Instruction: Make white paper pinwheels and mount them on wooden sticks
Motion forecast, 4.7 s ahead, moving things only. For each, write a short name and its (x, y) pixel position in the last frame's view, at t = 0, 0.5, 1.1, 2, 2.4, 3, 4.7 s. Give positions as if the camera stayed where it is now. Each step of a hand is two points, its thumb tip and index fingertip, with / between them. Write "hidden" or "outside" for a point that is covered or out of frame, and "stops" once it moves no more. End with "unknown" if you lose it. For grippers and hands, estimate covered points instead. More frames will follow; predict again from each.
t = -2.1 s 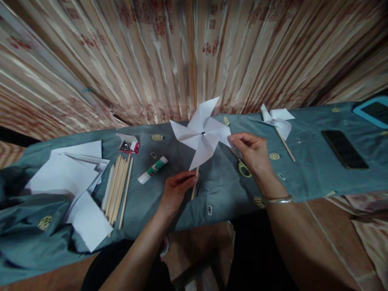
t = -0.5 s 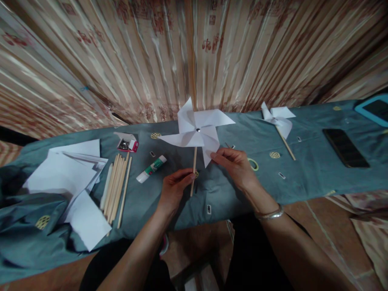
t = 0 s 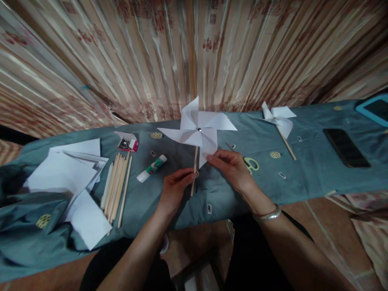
white paper pinwheel on a wooden stick: (199, 130) (198, 130) (199, 131) (195, 129) (193, 128) (199, 131) (203, 194)
right hand: (206, 158)/(211, 166) (199, 159)/(200, 166) (243, 132)/(241, 140) (220, 145)/(222, 152) (211, 151)/(216, 160) (228, 141)/(227, 149) (203, 193)/(209, 185)

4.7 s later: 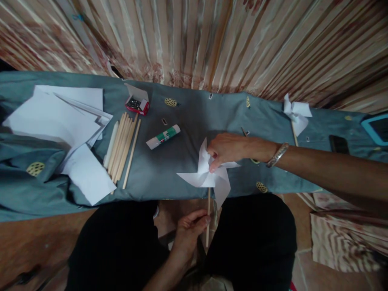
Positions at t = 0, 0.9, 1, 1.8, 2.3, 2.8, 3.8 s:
white paper pinwheel on a wooden stick: (211, 171) (207, 170) (206, 169) (208, 168) (208, 167) (207, 168) (204, 167)
right hand: (211, 170)/(219, 164) (211, 172)/(212, 175) (211, 173)/(212, 175) (210, 172)/(216, 174) stops

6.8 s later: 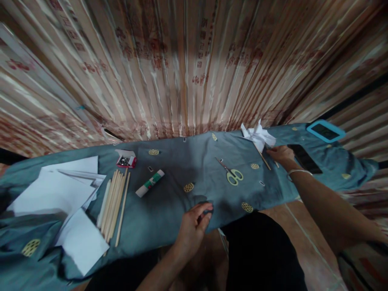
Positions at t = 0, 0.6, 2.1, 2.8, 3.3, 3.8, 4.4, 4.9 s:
square sheet of white paper: (51, 194) (51, 194) (45, 201) (50, 196) (61, 178) (187, 170) (189, 186) (201, 195)
left hand: (210, 213)/(214, 206) (190, 207)/(195, 202) (206, 238)/(214, 232) (218, 233)/(222, 226) (228, 231)/(231, 231) (216, 216)/(220, 219) (197, 210)/(197, 198) (203, 218)/(209, 209)

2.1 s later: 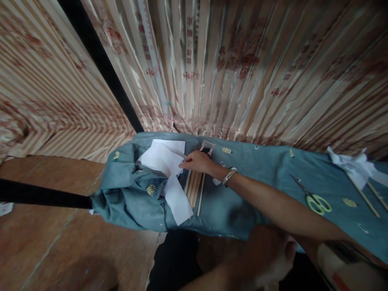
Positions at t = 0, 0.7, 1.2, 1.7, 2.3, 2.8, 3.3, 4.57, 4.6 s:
square sheet of white paper: (162, 158) (166, 156) (187, 145) (282, 171) (282, 187) (300, 200) (285, 198) (279, 198) (279, 198)
left hand: (293, 247)/(301, 246) (309, 249)/(309, 245) (320, 255)/(320, 257) (313, 230)/(315, 236) (277, 215)/(277, 203) (293, 225)/(297, 219) (284, 234)/(290, 213) (280, 244)/(275, 213) (280, 244)/(274, 213)
right hand: (179, 166)/(185, 170) (189, 155)/(190, 162) (218, 143)/(217, 152) (308, 181)/(302, 181) (305, 207)/(293, 204) (313, 214)/(307, 214) (282, 195)/(278, 196) (273, 202)/(270, 187) (273, 203)/(269, 187)

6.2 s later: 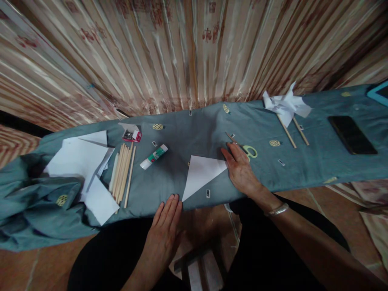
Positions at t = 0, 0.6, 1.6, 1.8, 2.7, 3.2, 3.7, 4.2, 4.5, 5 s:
square sheet of white paper: (201, 172) (201, 172) (212, 165) (210, 165) (214, 172) (215, 172) (218, 167) (214, 166) stops
left hand: (180, 224)/(184, 203) (181, 175)/(180, 164) (199, 164)/(181, 147) (195, 162)/(174, 143) (196, 176)/(206, 173) (202, 187)/(205, 184) (209, 182)/(217, 169) (226, 203)/(223, 174) stops
right hand: (230, 162)/(221, 149) (209, 172)/(205, 153) (237, 165)/(229, 167) (237, 171)/(226, 166) (233, 184)/(224, 181) (235, 185)/(226, 183) (231, 169)/(231, 173) (229, 167)/(231, 170) stops

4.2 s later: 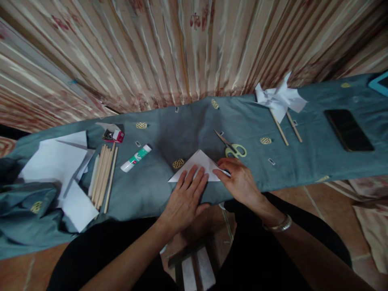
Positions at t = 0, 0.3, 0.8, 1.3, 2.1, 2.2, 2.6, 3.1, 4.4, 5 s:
square sheet of white paper: (199, 167) (199, 167) (199, 167) (199, 166) (199, 167) (199, 168) (200, 169) (201, 169) (202, 177) (202, 177)
left hand: (211, 206)/(208, 176) (213, 208)/(207, 175) (213, 207)/(206, 174) (214, 209)/(205, 173) (212, 207)/(204, 174) (207, 207)/(200, 175) (185, 209)/(179, 180) (177, 201)/(172, 178) (192, 196)/(198, 182) (205, 209)/(203, 184)
right hand: (214, 168)/(217, 172) (215, 167)/(217, 172) (214, 167)/(216, 171) (214, 166)/(216, 170) (209, 176)/(214, 162) (212, 176)/(217, 162) (229, 176)/(227, 165) (240, 174)/(231, 165) (233, 155)/(229, 148) (244, 148)/(241, 140)

